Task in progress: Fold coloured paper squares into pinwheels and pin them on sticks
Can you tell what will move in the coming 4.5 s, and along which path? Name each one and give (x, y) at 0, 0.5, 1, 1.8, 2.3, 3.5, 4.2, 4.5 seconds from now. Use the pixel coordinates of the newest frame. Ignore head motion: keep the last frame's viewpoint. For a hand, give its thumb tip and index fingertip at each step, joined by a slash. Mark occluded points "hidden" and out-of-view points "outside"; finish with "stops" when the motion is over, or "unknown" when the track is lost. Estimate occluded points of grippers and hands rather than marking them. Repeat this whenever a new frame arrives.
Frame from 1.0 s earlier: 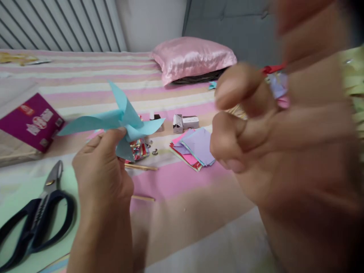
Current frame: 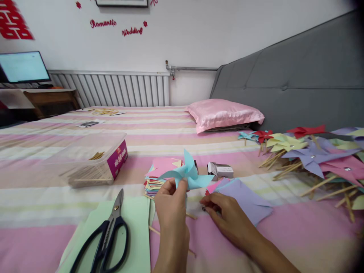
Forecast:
light blue paper pinwheel: (187, 175) (189, 176) (189, 176) (190, 177) (199, 179) (218, 186) (220, 186) (221, 186)
silver thumbtack: hidden hidden (205, 210) hidden hidden (219, 191) hidden hidden
left hand: (188, 177)/(186, 180) (189, 179)/(187, 182) (188, 178)/(187, 182) (190, 179)/(188, 183) (199, 180)/(200, 184) (219, 189)/(219, 195) stops
right hand: (210, 207)/(201, 206) (210, 201)/(202, 196) (213, 210)/(205, 209) (213, 197)/(205, 195) (231, 193)/(227, 194) (225, 192)/(221, 194) (225, 191)/(228, 189) (223, 188)/(224, 173)

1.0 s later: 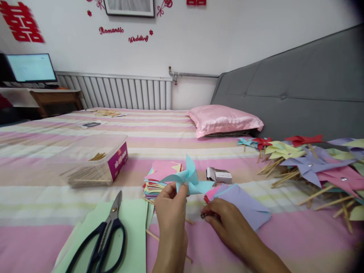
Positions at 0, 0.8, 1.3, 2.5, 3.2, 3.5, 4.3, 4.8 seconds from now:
light blue paper pinwheel: (188, 180) (189, 181) (198, 183) (216, 190) (218, 191) (219, 191) (220, 194) (222, 194)
silver thumbtack: (203, 215) hidden hidden (217, 196) hidden hidden hidden hidden
left hand: (188, 182)/(186, 185) (189, 183)/(187, 187) (198, 185)/(199, 188) (218, 194)/(217, 200) (218, 195)/(217, 200) (218, 193)/(217, 200) (221, 196)/(227, 194) (222, 198)/(228, 190)
right hand: (211, 216)/(203, 215) (212, 202)/(203, 199) (229, 198)/(225, 199) (223, 197)/(219, 199) (223, 196)/(226, 194) (222, 193)/(223, 178) (221, 194)/(212, 181) (223, 192)/(214, 181)

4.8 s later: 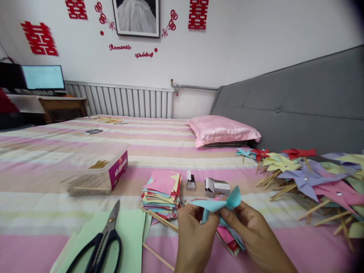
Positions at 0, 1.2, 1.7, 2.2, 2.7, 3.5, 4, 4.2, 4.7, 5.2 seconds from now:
light blue paper pinwheel: (220, 206) (220, 205) (226, 210) (231, 209) (234, 208) (240, 241) (232, 241) (233, 243) (236, 244) (229, 246)
wooden stick: (162, 220) (162, 220) (162, 220) (184, 232) (193, 217) (225, 218) (231, 223) (233, 223) (235, 227) (223, 223)
left hand: (219, 210)/(225, 202) (219, 209)/(218, 217) (209, 211)/(212, 215) (171, 230)/(179, 225) (188, 218)/(192, 218) (218, 224)/(229, 221) (224, 225)/(232, 220) (224, 226)/(232, 222) (226, 228)/(234, 225) (213, 225)/(223, 219)
right hand: (220, 205)/(212, 193) (224, 206)/(214, 198) (225, 207)/(219, 203) (228, 205)/(223, 201) (233, 204)/(226, 202) (238, 235)/(238, 233) (228, 236)/(236, 234) (228, 238)/(240, 235) (229, 239)/(240, 236) (232, 246)/(235, 241)

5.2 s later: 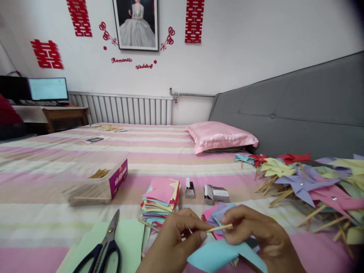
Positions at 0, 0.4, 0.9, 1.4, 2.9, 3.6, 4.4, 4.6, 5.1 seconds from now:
light blue paper pinwheel: (225, 254) (219, 249) (218, 249) (218, 248) (219, 249) (219, 249) (220, 250) (222, 251) (225, 245)
left hand: (210, 233)/(220, 227) (204, 233)/(213, 231) (204, 234)/(213, 229) (203, 234)/(214, 231) (203, 236)/(214, 232) (205, 236)/(214, 231) (204, 238)/(214, 232) (205, 238)/(215, 232) (206, 238)/(220, 235)
right hand: (228, 253)/(230, 249) (222, 246)/(223, 245) (224, 243)/(224, 243) (224, 241)/(223, 239) (225, 242)/(225, 243) (225, 244)/(226, 244) (227, 246)/(227, 243) (227, 245)/(227, 243) (230, 243)/(231, 241)

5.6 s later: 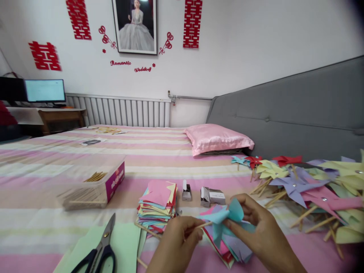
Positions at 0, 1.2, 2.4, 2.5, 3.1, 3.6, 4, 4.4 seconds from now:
light blue paper pinwheel: (226, 218) (214, 188) (215, 190) (214, 190) (211, 189) (214, 190) (207, 186) (211, 187)
wooden stick: (204, 225) (207, 208) (205, 213) (205, 213) (203, 209) (205, 211) (201, 212) (204, 217)
left hand: (205, 230)/(212, 242) (212, 213)/(215, 220) (211, 213)/(214, 224) (210, 213)/(213, 222) (208, 212)/(211, 218) (210, 213)/(213, 223) (207, 210)/(210, 217) (209, 213)/(212, 220)
right hand: (222, 218)/(228, 212) (230, 200)/(228, 206) (244, 194)/(242, 193) (241, 196)/(239, 194) (235, 198)/(236, 188) (238, 195)/(232, 195) (227, 202)/(220, 201) (231, 200)/(228, 192)

